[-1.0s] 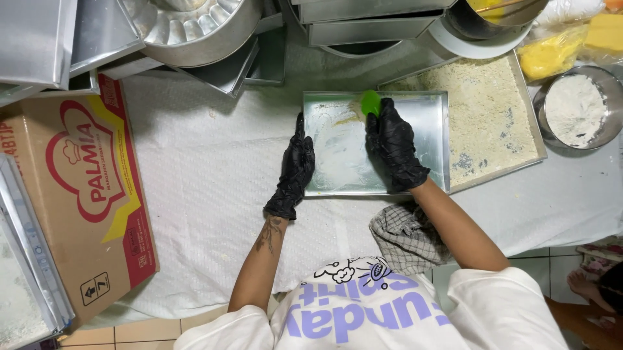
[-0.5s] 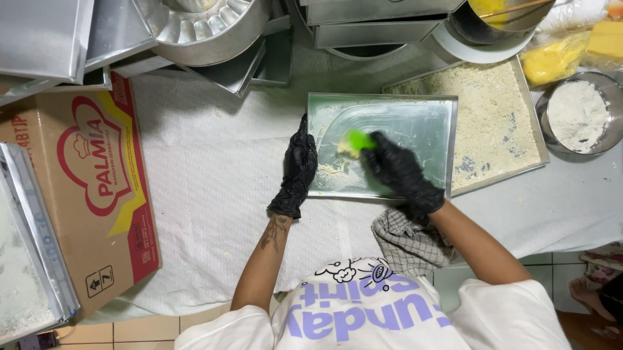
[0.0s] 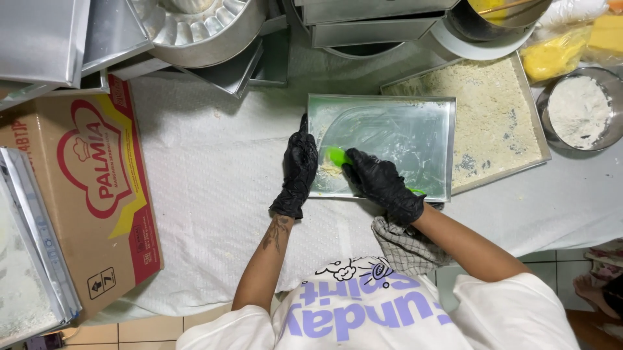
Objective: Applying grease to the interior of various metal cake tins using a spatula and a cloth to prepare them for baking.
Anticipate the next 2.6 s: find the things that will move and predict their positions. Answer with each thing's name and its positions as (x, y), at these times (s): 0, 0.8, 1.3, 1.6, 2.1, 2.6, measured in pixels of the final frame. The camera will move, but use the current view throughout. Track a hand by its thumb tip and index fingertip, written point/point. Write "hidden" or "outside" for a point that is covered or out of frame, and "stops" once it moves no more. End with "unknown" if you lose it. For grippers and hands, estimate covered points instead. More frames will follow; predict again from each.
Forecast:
green plastic spatula: (344, 158) (429, 139) (396, 139) (348, 142) (388, 108) (333, 105)
left hand: (299, 140)/(303, 123) (304, 146)/(303, 130) (319, 139)/(311, 123) (321, 139)/(313, 125) (321, 139)/(313, 125) (302, 144)/(308, 133)
right hand: (348, 170)/(350, 148) (440, 114)/(469, 105) (402, 112)/(425, 98) (342, 115)/(361, 99) (381, 124)/(378, 89) (332, 109)/(327, 97)

